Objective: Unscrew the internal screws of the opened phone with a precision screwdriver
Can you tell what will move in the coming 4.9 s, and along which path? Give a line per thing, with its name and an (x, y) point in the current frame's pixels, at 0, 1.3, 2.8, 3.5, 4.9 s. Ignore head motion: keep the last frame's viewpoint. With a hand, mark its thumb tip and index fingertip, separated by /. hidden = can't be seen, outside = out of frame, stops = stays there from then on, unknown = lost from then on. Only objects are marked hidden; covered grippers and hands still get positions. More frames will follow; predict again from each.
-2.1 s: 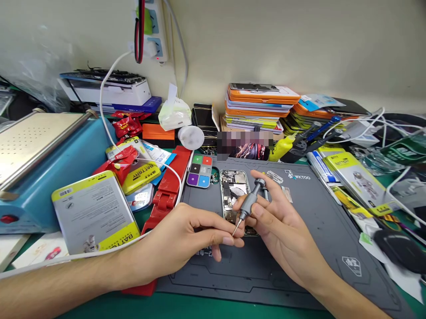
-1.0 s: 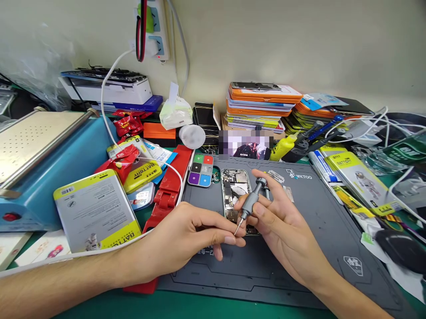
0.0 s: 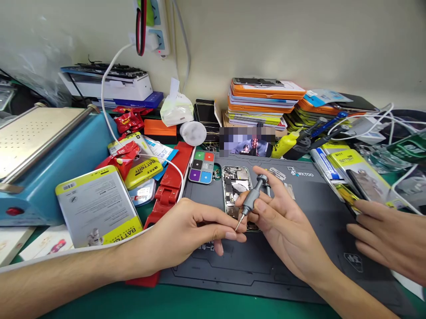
left hand: (237, 232)/(248, 230) (233, 253)/(208, 263) (234, 254)/(211, 265) stops
right hand: (257, 194)/(254, 166) (255, 196)/(264, 169) (253, 208)/(245, 182) (257, 207)/(249, 181) (252, 208)/(249, 181)

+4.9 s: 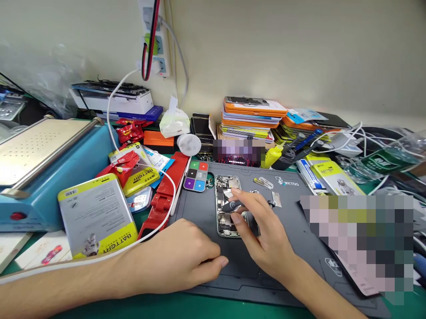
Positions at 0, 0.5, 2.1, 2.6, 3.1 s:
gray precision screwdriver: (233, 206) (233, 204) (274, 213) (269, 231) (269, 231)
right hand: (239, 214)/(234, 188) (236, 214)/(232, 187) (264, 203)/(263, 179) (274, 224)/(275, 218) (274, 230)/(272, 220)

